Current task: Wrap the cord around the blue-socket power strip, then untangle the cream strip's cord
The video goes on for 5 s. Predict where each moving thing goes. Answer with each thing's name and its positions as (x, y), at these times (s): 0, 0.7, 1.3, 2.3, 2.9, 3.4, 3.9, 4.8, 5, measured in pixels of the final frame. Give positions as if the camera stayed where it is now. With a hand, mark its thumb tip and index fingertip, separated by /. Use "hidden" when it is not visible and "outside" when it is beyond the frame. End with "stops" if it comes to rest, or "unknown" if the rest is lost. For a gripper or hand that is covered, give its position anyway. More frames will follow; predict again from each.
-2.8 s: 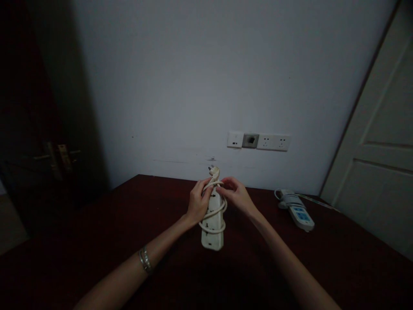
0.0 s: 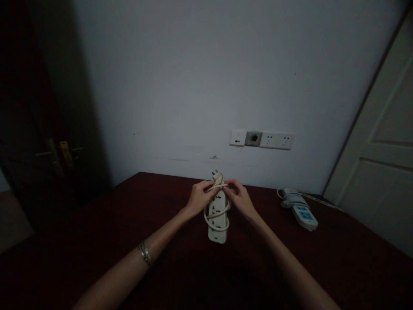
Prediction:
cream power strip with cord: (217, 214) (220, 222) (225, 227) (227, 229) (219, 219) (219, 224) (218, 225) (256, 182) (263, 172)
left hand: (218, 189)/(219, 185) (215, 199)/(216, 201) (218, 211)/(221, 207) (216, 203)/(219, 201) (217, 199)/(218, 196) (218, 193)/(219, 191) (202, 170)/(196, 172) (136, 164)/(136, 164) (141, 164)/(138, 167)
right hand: (224, 188)/(224, 186) (225, 191)/(223, 190) (227, 193)/(227, 192) (227, 194)/(228, 196) (230, 187)/(232, 188) (231, 191)/(230, 192) (223, 198)/(226, 190) (275, 171)/(274, 170) (282, 170)/(281, 167)

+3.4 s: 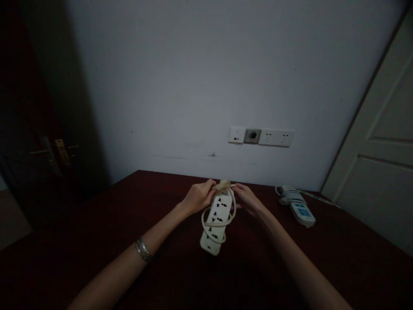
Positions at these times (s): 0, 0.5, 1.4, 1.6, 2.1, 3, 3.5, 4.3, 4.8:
cream power strip with cord: (217, 221) (216, 222) (254, 179) (261, 169) (249, 154) (232, 164) (233, 169) (248, 158) (242, 161)
left hand: (216, 190)/(217, 188) (200, 168)/(194, 169) (133, 162)/(133, 162) (138, 162)/(135, 165) (172, 157)/(170, 156) (219, 175)/(223, 187) (218, 176)/(212, 194) (223, 188)/(215, 190) (230, 211)/(226, 210)
right hand: (229, 189)/(228, 189) (221, 195)/(224, 187) (273, 168)/(272, 167) (281, 167)/(280, 164) (259, 169)/(260, 166) (252, 174)/(254, 169) (255, 166)/(251, 165) (267, 167)/(264, 162) (260, 170)/(256, 165)

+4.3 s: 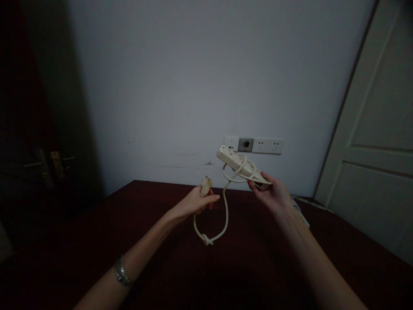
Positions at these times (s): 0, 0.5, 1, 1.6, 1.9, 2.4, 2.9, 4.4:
cream power strip with cord: (242, 167) (237, 170) (222, 172) (222, 175) (220, 180) (220, 184) (217, 189) (217, 197)
left hand: (219, 197)/(212, 199) (227, 220)/(223, 219) (226, 206)/(224, 199) (214, 191)/(220, 190) (208, 185)/(215, 191) (206, 187)/(212, 190) (204, 185)/(209, 188) (203, 191)/(204, 188)
right hand: (260, 175)/(257, 170) (254, 179)/(250, 174) (242, 178)/(236, 171) (239, 184)/(239, 179) (236, 188)/(234, 183) (231, 195)/(227, 191) (220, 193)/(215, 194) (219, 194)/(222, 179)

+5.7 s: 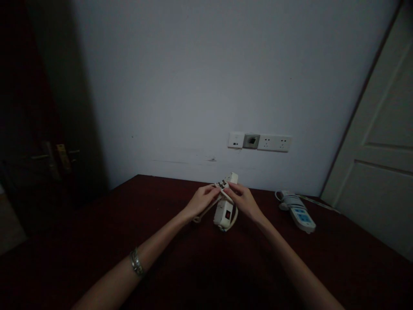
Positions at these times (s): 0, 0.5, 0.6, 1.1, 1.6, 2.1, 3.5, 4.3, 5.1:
cream power strip with cord: (226, 203) (224, 204) (226, 205) (225, 203) (225, 210) (230, 222) (247, 194) (236, 192) (245, 215)
left hand: (221, 189)/(222, 194) (223, 194)/(223, 192) (224, 195)/(224, 192) (223, 196)/(223, 192) (229, 206)/(229, 199) (238, 229)/(242, 205) (222, 190)/(215, 184) (217, 191)/(213, 180) (220, 199)/(228, 195)
right hand: (224, 189)/(222, 185) (226, 186)/(224, 187) (227, 184)/(225, 187) (240, 177)/(237, 184) (239, 175)/(241, 178) (249, 167)/(248, 171) (280, 162)/(279, 168) (265, 163)/(267, 164) (286, 159)/(279, 161)

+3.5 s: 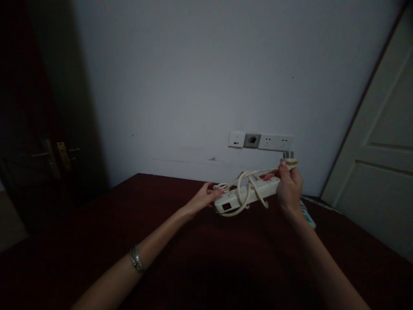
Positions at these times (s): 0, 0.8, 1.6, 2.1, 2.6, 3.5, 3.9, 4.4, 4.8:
cream power strip with cord: (247, 194) (236, 192) (246, 214) (241, 221) (243, 220) (243, 217) (242, 218) (241, 220) (232, 200)
left hand: (223, 189)/(216, 183) (217, 190)/(213, 179) (220, 198)/(228, 194) (218, 196)/(224, 203) (227, 200)/(234, 186) (221, 193)/(228, 192) (219, 192)/(224, 198) (220, 193)/(224, 198) (214, 184)/(215, 185)
right hand: (281, 161)/(280, 168) (266, 163)/(268, 163) (288, 159)/(280, 161) (281, 159)/(275, 162) (265, 169)/(252, 173) (292, 161)/(286, 160) (287, 164)/(284, 166) (284, 164)/(285, 169) (270, 161)/(272, 157)

